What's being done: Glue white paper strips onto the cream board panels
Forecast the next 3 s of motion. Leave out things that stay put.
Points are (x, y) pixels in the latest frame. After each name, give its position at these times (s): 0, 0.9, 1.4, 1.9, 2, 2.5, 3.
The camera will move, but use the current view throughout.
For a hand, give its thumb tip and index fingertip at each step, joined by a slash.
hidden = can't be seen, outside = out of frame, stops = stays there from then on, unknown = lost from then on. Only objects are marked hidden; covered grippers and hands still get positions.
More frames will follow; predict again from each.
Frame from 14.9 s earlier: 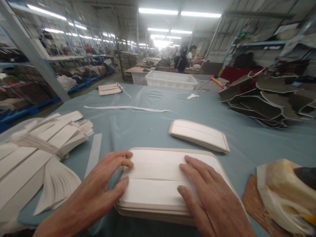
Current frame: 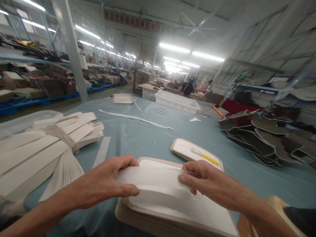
white paper strip: (154, 179) (156, 217) (167, 228) (172, 200) (172, 199) (170, 199) (171, 205)
right hand: (178, 177)/(189, 191) (167, 220)/(182, 236) (147, 177)/(156, 194) (149, 173)/(160, 184) (147, 173)/(160, 183) (147, 172)/(159, 180) (147, 173)/(156, 180)

